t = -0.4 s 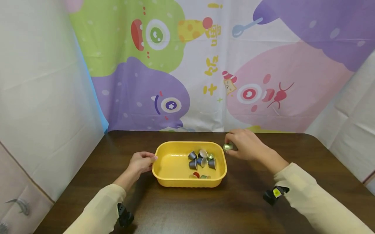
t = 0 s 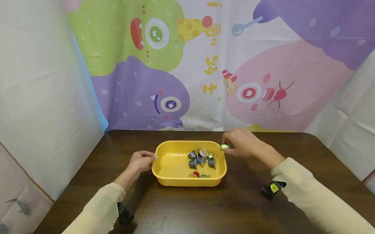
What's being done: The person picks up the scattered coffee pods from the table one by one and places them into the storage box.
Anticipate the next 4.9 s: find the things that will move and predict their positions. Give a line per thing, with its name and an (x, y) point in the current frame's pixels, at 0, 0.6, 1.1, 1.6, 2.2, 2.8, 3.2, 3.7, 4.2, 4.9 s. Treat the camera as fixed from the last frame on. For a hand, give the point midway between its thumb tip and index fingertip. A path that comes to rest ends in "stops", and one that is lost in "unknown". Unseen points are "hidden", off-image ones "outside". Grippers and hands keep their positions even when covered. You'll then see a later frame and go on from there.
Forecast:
shiny green coffee pod: (225, 146) (217, 145) (208, 143) (198, 140) (186, 143) (178, 157) stops
right hand: (221, 147) (213, 146) (205, 143) (197, 141) (185, 142) (177, 145) (182, 146) (187, 151) (197, 153) (218, 142)

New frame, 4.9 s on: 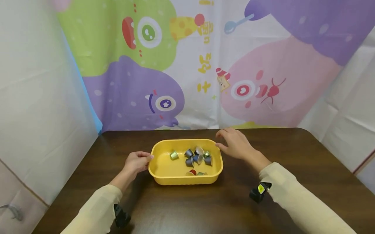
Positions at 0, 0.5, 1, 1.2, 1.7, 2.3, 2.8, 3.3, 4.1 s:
dark blue-grey coffee pod: (237, 143) (237, 143) (237, 143) (236, 143) (237, 144) (236, 145) (234, 146) (232, 145) (228, 147)
right hand: (213, 140) (223, 137) (229, 140) (231, 141) (231, 143) (231, 144) (229, 144) (227, 144) (223, 145)

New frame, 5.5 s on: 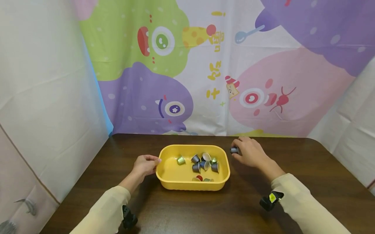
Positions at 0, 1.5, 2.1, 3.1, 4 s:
dark blue-grey coffee pod: (234, 150) (227, 146) (223, 146) (216, 149) (207, 158)
right hand: (229, 150) (221, 147) (218, 147) (212, 150) (204, 149)

